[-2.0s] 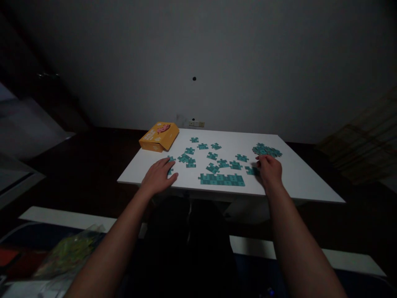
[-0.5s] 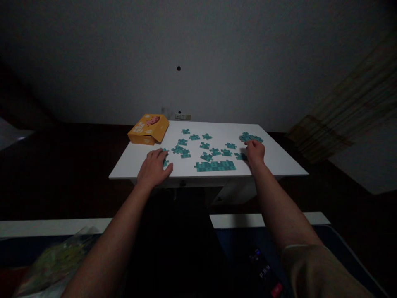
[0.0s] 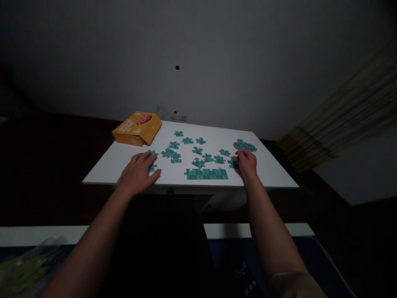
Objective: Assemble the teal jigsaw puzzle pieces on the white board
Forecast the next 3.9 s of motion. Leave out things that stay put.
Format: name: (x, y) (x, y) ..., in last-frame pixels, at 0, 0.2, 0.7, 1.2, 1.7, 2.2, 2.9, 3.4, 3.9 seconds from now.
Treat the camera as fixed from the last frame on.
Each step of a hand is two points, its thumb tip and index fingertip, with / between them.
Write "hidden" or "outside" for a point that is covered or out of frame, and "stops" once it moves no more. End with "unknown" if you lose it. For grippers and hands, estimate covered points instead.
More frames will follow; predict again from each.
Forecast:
right hand: (238, 151)/(235, 155) (236, 152)/(234, 157) (231, 154)/(231, 159) (230, 155)/(229, 159) (236, 154)/(234, 153) (233, 156)/(230, 155) (229, 160)/(227, 156) (241, 157)/(237, 154) (258, 153)/(257, 155)

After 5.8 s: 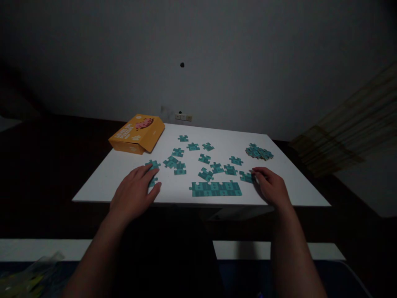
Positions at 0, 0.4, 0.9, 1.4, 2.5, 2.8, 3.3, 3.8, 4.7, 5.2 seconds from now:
right hand: (256, 173)/(252, 171) (255, 174)/(251, 172) (251, 176)/(247, 174) (247, 178)/(245, 174) (250, 175)/(246, 174) stops

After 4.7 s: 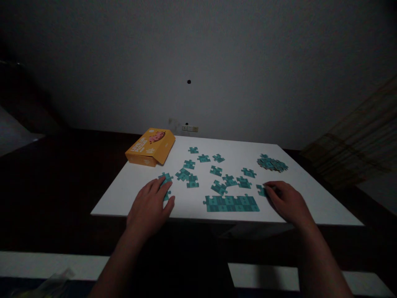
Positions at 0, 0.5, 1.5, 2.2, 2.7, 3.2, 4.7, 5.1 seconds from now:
teal puzzle piece: (218, 158) (218, 158) (220, 159) (223, 162) (224, 162) (224, 163) (198, 207) (197, 206)
left hand: (171, 195)/(171, 183) (170, 195)/(171, 183) (170, 195)/(168, 184) (170, 197)/(167, 184) (171, 196)/(167, 183) (171, 195)/(167, 183) (201, 209)/(205, 204) (201, 209)/(203, 203)
right hand: (266, 187)/(263, 188) (266, 187)/(263, 188) (222, 165)/(220, 159) (225, 159)/(225, 160) (227, 158)/(225, 161) (227, 158)/(225, 160) (214, 207)/(204, 195) (213, 206)/(205, 199)

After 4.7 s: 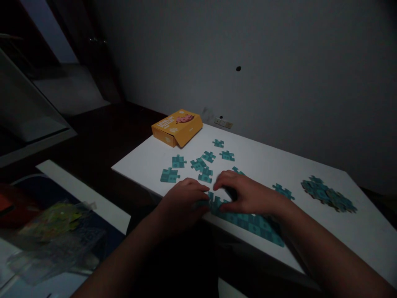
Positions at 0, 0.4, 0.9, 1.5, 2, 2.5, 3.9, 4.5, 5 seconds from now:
teal puzzle piece: (202, 202) (201, 200) (207, 198) (255, 160) (259, 165) stops
teal puzzle piece: (208, 156) (208, 156) (208, 156) (208, 156) (212, 157) (212, 185) (211, 152) (207, 152) (207, 149)
left hand: (205, 206)/(211, 203) (205, 206)/(209, 201) (200, 202)/(215, 194) (209, 176)/(214, 166) (207, 161)/(220, 154) (209, 192)/(220, 188) (212, 149)/(215, 150) (209, 155)/(213, 151) (210, 154)/(213, 150)
right hand: (221, 210)/(213, 193) (220, 209)/(213, 197) (222, 208)/(213, 199) (258, 155)/(254, 157) (255, 161)/(255, 160) (232, 194)/(228, 188) (255, 164)/(252, 166) (252, 167)/(249, 170) (250, 168)/(247, 169)

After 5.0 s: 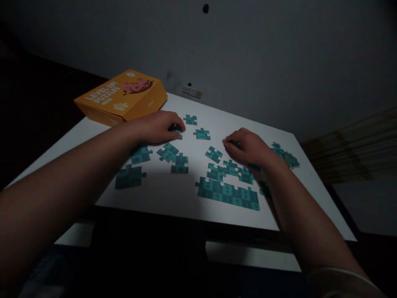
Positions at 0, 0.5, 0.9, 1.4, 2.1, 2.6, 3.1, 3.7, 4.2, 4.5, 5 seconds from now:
assembled strip of teal puzzle pieces: (228, 194) (228, 194) (228, 194) (228, 194) (228, 194) (228, 194) (228, 194) (229, 192) (214, 194) (211, 191) (214, 185)
teal puzzle piece: (216, 172) (216, 172) (216, 172) (216, 172) (216, 172) (216, 172) (215, 171) (225, 156) (223, 156) (224, 155) (226, 152)
left hand: (181, 136)/(184, 131) (184, 137)/(182, 130) (188, 135)/(181, 130) (181, 135)/(179, 130) (183, 137)/(182, 132) (182, 137)/(183, 133) (183, 137)/(182, 132) (225, 199)/(231, 189) (223, 222)/(231, 195) (224, 215)/(226, 189) (221, 205)/(231, 182)
right hand: (226, 146)/(222, 147) (227, 145)/(223, 147) (227, 145)/(223, 146) (227, 145)/(223, 147) (226, 145)/(223, 148) (222, 148)/(218, 149) (217, 172)/(207, 151) (226, 158)/(220, 142) (224, 157)/(218, 142) (224, 156)/(218, 142) (228, 151)/(221, 141)

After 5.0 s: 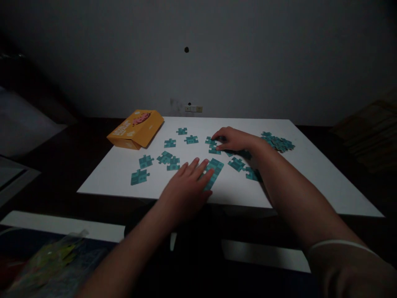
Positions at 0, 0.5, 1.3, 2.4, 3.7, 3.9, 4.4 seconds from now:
assembled strip of teal puzzle pieces: (207, 179) (210, 173) (214, 168) (214, 166) (216, 169) stops
left hand: (210, 192)/(217, 172) (214, 182)/(215, 164) (219, 175)/(219, 158) (222, 176)/(222, 161) (181, 179)/(184, 167) (180, 179)/(184, 166) (183, 181)/(191, 170)
right hand: (217, 149)/(211, 142) (218, 146)/(213, 140) (220, 143)/(217, 138) (228, 150)/(234, 157) (240, 173)/(243, 166) (237, 173)/(242, 164) (236, 173)/(234, 168)

